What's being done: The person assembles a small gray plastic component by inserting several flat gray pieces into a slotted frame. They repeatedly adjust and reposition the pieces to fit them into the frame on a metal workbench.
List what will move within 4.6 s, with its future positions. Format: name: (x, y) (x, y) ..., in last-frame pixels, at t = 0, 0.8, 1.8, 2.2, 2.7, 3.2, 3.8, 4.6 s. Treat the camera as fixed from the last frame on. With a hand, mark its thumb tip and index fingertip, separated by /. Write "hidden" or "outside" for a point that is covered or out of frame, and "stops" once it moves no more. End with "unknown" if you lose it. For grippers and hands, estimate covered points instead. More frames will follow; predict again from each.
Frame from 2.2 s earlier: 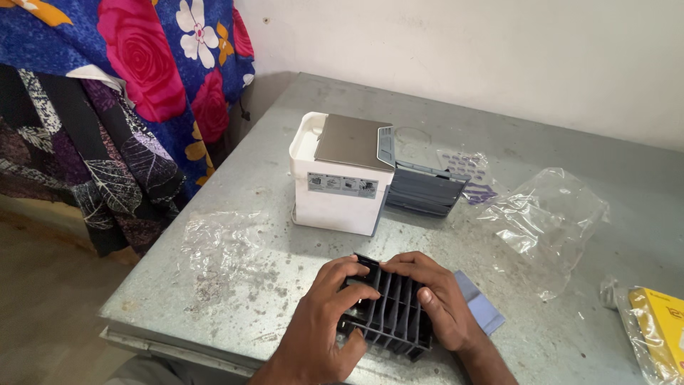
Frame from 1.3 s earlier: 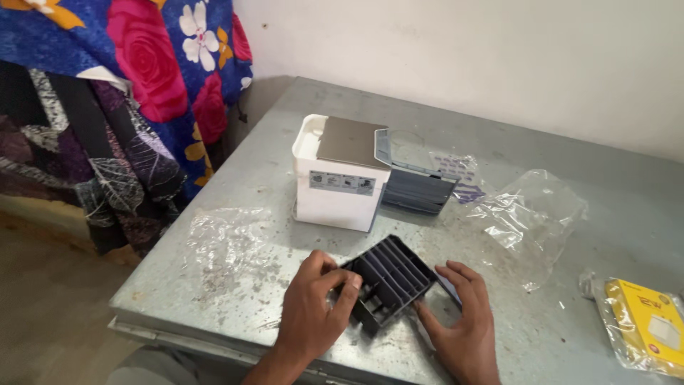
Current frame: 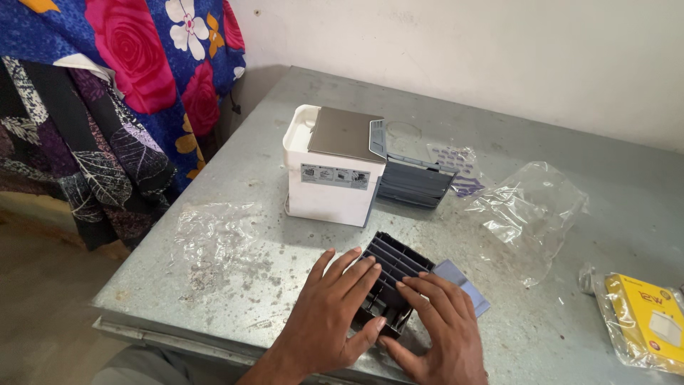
left hand: (381, 320)/(372, 269) (380, 303)/(367, 253) (402, 298)/(383, 242) (388, 304)/(373, 239) (379, 323)/(366, 267) (371, 311)/(353, 264) (377, 321)/(356, 248) (383, 333)/(363, 258)
right hand: (384, 336)/(402, 285) (378, 332)/(403, 276) (378, 331)/(409, 267) (382, 333)/(413, 274) (384, 337)/(401, 294) (385, 335)/(407, 298) (390, 333)/(411, 289) (421, 305)/(423, 263)

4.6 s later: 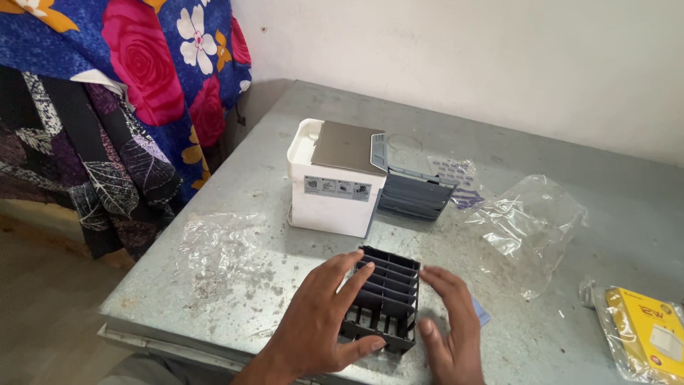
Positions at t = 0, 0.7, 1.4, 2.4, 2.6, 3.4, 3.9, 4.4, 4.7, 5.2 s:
left hand: (384, 343)/(365, 269) (363, 303)/(357, 277) (371, 310)/(361, 270) (381, 319)/(358, 256) (383, 322)/(359, 254) (385, 338)/(369, 277) (383, 348)/(367, 293) (371, 324)/(360, 291) (354, 295)/(348, 290) (353, 298)/(348, 298)
right hand: (421, 316)/(424, 274) (415, 316)/(417, 288) (394, 328)/(406, 282) (400, 322)/(414, 266) (393, 326)/(411, 266) (382, 339)/(395, 286) (380, 352)/(396, 310) (387, 344)/(403, 302) (413, 315)/(412, 303) (411, 316)/(416, 305)

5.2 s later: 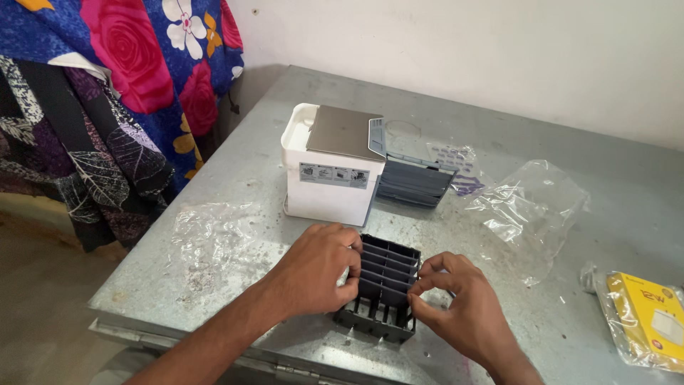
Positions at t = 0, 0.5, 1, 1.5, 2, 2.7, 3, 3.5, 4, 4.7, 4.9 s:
black slotted plastic frame: (382, 286) (379, 284) (380, 285) (379, 286) (380, 284) (381, 286) (381, 287) (380, 290) (389, 280) (392, 278) (383, 300)
left hand: (350, 285)/(346, 285) (354, 266)/(350, 266) (352, 269)/(350, 269) (363, 263)/(360, 260) (365, 258)/(360, 258) (364, 254)/(362, 257) (367, 246)/(363, 247) (364, 246)/(362, 243) (347, 253)/(350, 244) (358, 265)/(356, 251) (358, 265)/(351, 237)
right hand: (411, 301)/(415, 291) (407, 287)/(408, 278) (409, 285)/(412, 280) (403, 276)/(404, 266) (403, 274)/(409, 270) (405, 266)/(407, 263) (410, 256)/(411, 252) (410, 261)/(410, 260) (422, 237)/(406, 219) (433, 244)/(409, 243) (415, 260)/(398, 256)

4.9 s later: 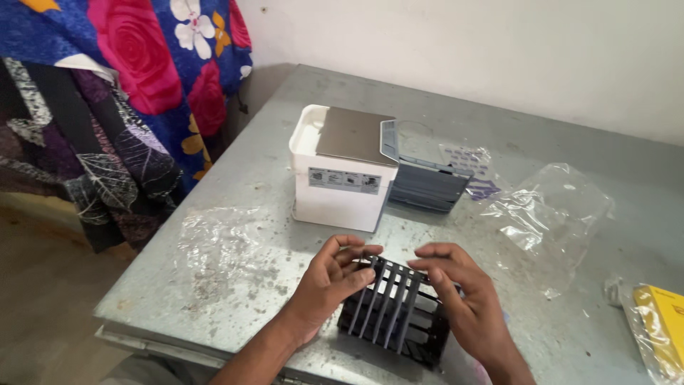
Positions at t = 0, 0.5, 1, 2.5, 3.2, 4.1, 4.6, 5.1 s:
black slotted plastic frame: (395, 311) (403, 309) (403, 313) (399, 318) (395, 318) (397, 320) (394, 311) (391, 291)
left hand: (369, 275)/(362, 243) (369, 309)/(380, 253) (369, 322)/(380, 271) (366, 321)/(379, 275) (367, 322)/(380, 276) (370, 323)/(383, 277) (366, 288)/(371, 246) (358, 259)/(359, 236)
right hand: (429, 269)/(411, 264) (409, 324)/(415, 284) (407, 331)/(420, 291) (401, 355)/(398, 290) (385, 353)/(380, 291) (378, 362)/(371, 285) (423, 304)/(433, 261) (427, 293)/(435, 252)

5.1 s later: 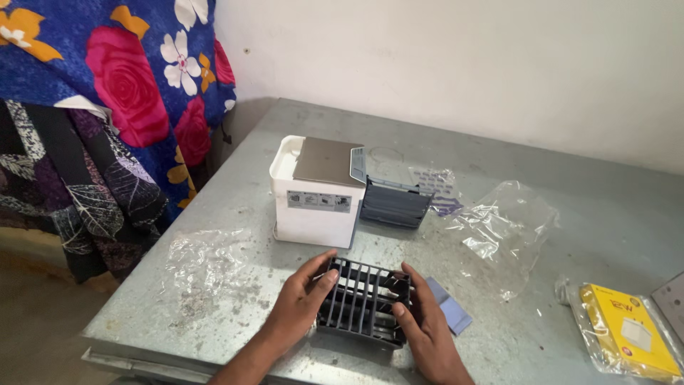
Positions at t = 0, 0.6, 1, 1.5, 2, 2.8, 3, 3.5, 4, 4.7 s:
black slotted plastic frame: (364, 303) (357, 299) (357, 297) (360, 296) (359, 298) (351, 283) (349, 285) (349, 277) stops
flat blue-gray pad: (446, 306) (446, 306) (446, 306) (446, 306) (439, 306) (440, 305) (436, 306) (422, 344) (402, 313) (401, 310)
left hand: (335, 274)/(337, 255) (330, 268)/(333, 249) (333, 266)/(334, 250) (354, 286)/(342, 251) (355, 291)/(339, 254) (339, 308)/(347, 310) (334, 301)/(349, 296) (391, 344)/(398, 329) (382, 321)/(384, 298) (372, 312)/(375, 293)
right hand: (397, 304)/(404, 268) (400, 287)/(404, 263) (398, 289)/(399, 267) (419, 285)/(410, 268) (424, 310)/(444, 287) (447, 300)/(451, 283) (448, 301)/(451, 280) (433, 316)/(405, 307) (422, 324)/(415, 333) (424, 321)/(415, 334)

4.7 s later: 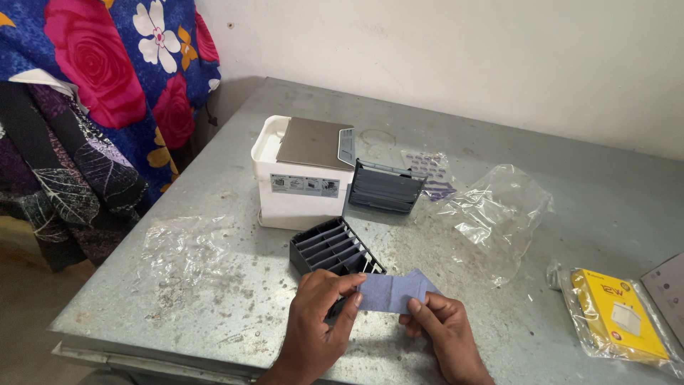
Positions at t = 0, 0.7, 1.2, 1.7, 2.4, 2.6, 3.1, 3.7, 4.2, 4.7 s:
flat blue-gray pad: (389, 294) (389, 294) (389, 291) (397, 309) (382, 300) (367, 291) (350, 253) (347, 249) (372, 237) (370, 249)
left hand: (359, 298)/(361, 278) (359, 298)/(361, 279) (359, 295)/(361, 275) (358, 297)/(357, 268) (352, 299)/(347, 274) (336, 289)/(332, 266) (321, 260)/(320, 251) (312, 253)/(318, 240) (318, 250)/(303, 225) (291, 239)/(299, 229)
right hand: (413, 305)/(404, 317) (411, 304)/(402, 314) (411, 301)/(399, 297) (416, 306)/(411, 305) (404, 305)/(399, 293) (401, 296)/(399, 278) (383, 246)/(383, 231) (382, 249)/(378, 243) (402, 236)/(393, 231) (394, 249)/(386, 248)

